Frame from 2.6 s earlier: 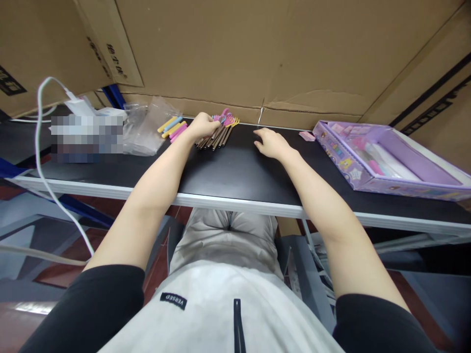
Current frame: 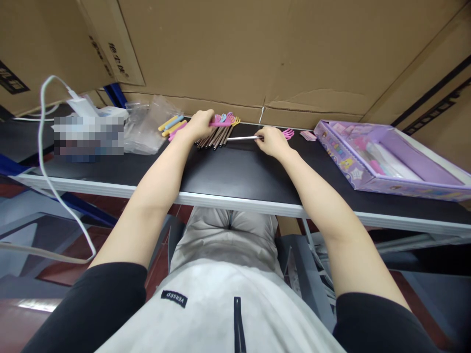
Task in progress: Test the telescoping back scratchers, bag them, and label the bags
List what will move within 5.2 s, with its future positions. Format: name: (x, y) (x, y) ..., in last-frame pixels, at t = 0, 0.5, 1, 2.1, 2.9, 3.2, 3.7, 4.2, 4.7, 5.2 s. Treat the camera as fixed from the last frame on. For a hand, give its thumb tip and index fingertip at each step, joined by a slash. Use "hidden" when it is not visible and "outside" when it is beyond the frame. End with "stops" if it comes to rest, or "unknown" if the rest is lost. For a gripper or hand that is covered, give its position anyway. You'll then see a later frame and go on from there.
pink-claw telescoping back scratcher: (260, 137) (266, 135) (266, 132) (265, 129) (264, 132) (264, 132) (264, 131) (243, 135) stops
pink handle sleeve: (217, 124) (223, 129) (222, 125) (224, 121) (241, 129) (241, 130) (252, 142) (245, 143) (238, 144) (238, 144)
left hand: (210, 129)/(214, 123) (211, 132)/(219, 129) (218, 129)/(220, 127) (233, 121)/(224, 121) (241, 120)/(235, 130) (241, 122)/(236, 131) (246, 149)/(255, 138) (243, 146)/(244, 142) (231, 139)/(234, 137) (229, 137)/(232, 134)
right hand: (257, 139)/(252, 139) (264, 137)/(260, 136) (262, 134)/(257, 132) (254, 132)/(251, 131) (250, 133)/(244, 133) (250, 135)/(244, 133) (259, 133)/(254, 128) (259, 142)/(255, 140) stops

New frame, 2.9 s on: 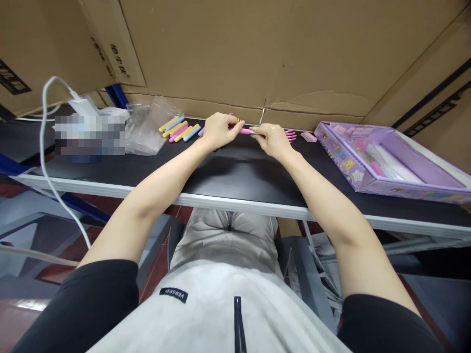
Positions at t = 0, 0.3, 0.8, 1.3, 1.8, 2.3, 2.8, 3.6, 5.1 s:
pink-claw telescoping back scratcher: (265, 133) (265, 134) (265, 133) (244, 136) (241, 136) (241, 136) (241, 136) (244, 133) (264, 127)
pink handle sleeve: (242, 130) (242, 132) (253, 143) (245, 144) (239, 145) (239, 145) (239, 145) (238, 141) (248, 135)
left hand: (242, 122)/(236, 132) (242, 123)/(237, 132) (247, 150)/(256, 139) (244, 147)/(245, 143) (232, 140)/(235, 138) (229, 138)/(233, 135) (229, 139)/(232, 135) (238, 145)/(242, 142) (243, 139)/(247, 137)
right hand: (251, 135)/(245, 134) (251, 136)/(244, 134) (260, 134)/(255, 130) (260, 143)/(256, 141) (260, 143)/(257, 141) (260, 143)/(257, 141) (260, 144)/(257, 139) (259, 145)/(256, 140) (271, 112)/(263, 123)

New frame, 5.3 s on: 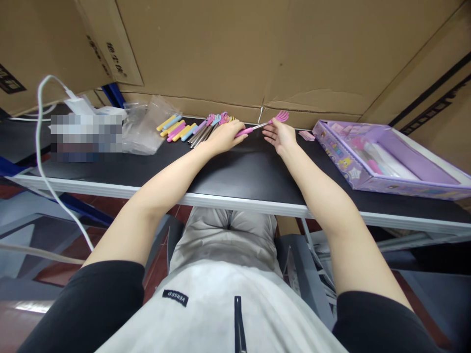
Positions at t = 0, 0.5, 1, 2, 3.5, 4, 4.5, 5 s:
pink-claw telescoping back scratcher: (262, 125) (256, 122) (256, 124) (256, 123) (258, 110) (259, 113) (255, 121) (260, 104)
pink handle sleeve: (244, 131) (236, 127) (236, 127) (235, 126) (215, 115) (200, 119) (236, 128) (214, 106)
left hand: (244, 135)/(244, 135) (240, 129)/(239, 129) (240, 130)/(239, 130) (238, 129)/(239, 129) (213, 118)/(216, 117) (202, 120)/(205, 122) (237, 132)/(234, 137) (218, 111)/(221, 112)
right hand: (265, 110)/(260, 122) (259, 109)/(260, 122) (256, 111)/(263, 123) (254, 111)/(264, 122) (294, 94)/(291, 107) (311, 107)/(309, 110) (252, 109)/(263, 119) (292, 100)/(290, 105)

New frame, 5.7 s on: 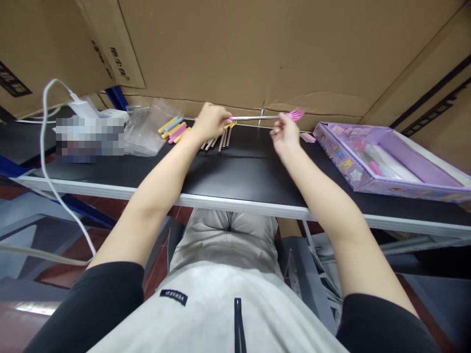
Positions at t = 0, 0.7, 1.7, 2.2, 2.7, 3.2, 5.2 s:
pink-claw telescoping back scratcher: (259, 118) (258, 108) (253, 129) (246, 138) (254, 142) (271, 140) (274, 140)
pink handle sleeve: (227, 120) (195, 109) (237, 134) (238, 152) (251, 153) (271, 151) (275, 149)
left hand: (225, 122)/(226, 128) (200, 112)/(201, 113) (240, 136)/(238, 139) (248, 139)/(239, 145) (254, 148)/(256, 146) (247, 145)/(251, 147) (203, 111)/(203, 111)
right hand: (282, 113)/(284, 119) (306, 103)/(308, 112) (254, 117)/(264, 128) (241, 134)/(246, 135) (252, 140)/(251, 140) (272, 140)/(270, 142) (278, 144)/(274, 142)

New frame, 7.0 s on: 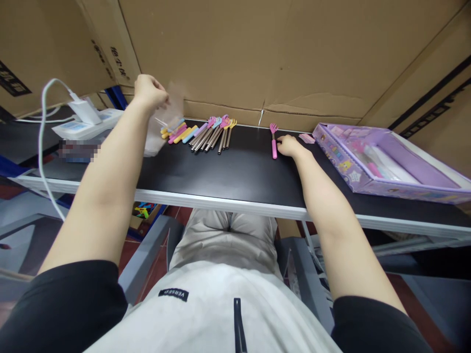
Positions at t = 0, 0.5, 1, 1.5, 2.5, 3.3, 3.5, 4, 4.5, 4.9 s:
long clear plastic bag: (168, 108) (207, 124) (220, 122) (223, 119) (225, 120) (225, 123) (221, 125) (224, 133) stops
left hand: (165, 99)/(169, 100) (201, 112)/(203, 107) (216, 122)/(213, 102) (228, 130)/(218, 103) (219, 124)/(205, 101) (199, 116)/(186, 99) (205, 109)/(200, 100) (240, 150)/(244, 123) (224, 137)/(228, 134) (211, 137)/(213, 127)
right hand: (277, 144)/(275, 143) (278, 145)/(275, 144) (277, 145)/(274, 143) (278, 144)/(274, 144) (253, 137)/(257, 133) (252, 136)/(256, 134) (252, 137)/(255, 136) (246, 138)/(249, 137) (242, 140)/(249, 140) (249, 140)/(253, 138)

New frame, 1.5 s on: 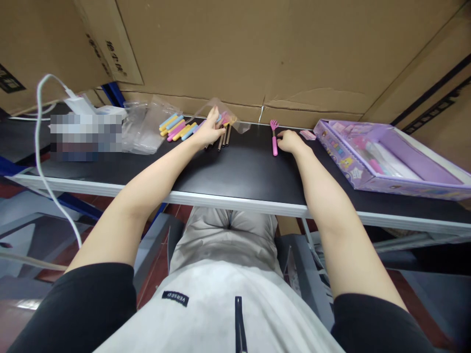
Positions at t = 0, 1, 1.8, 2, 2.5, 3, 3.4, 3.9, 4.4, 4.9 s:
long clear plastic bag: (223, 116) (224, 117) (224, 119) (221, 122) (224, 130) (221, 131) (221, 129) (222, 129) (218, 131) (216, 129)
left hand: (227, 127)/(217, 99) (219, 121)/(204, 97) (198, 113)/(184, 95) (204, 106)/(199, 97) (240, 147)/(244, 119) (223, 134)/(228, 131) (211, 134)/(212, 124) (213, 136)/(216, 127) (230, 140)/(238, 129) (221, 134)/(224, 132)
right hand: (278, 141)/(274, 141) (253, 134)/(257, 130) (252, 133)/(256, 131) (252, 134)/(255, 133) (246, 134)/(249, 134) (242, 137)/(249, 137) (249, 137)/(253, 135) (249, 136)/(256, 135) (242, 139)/(247, 137) (263, 136)/(263, 134)

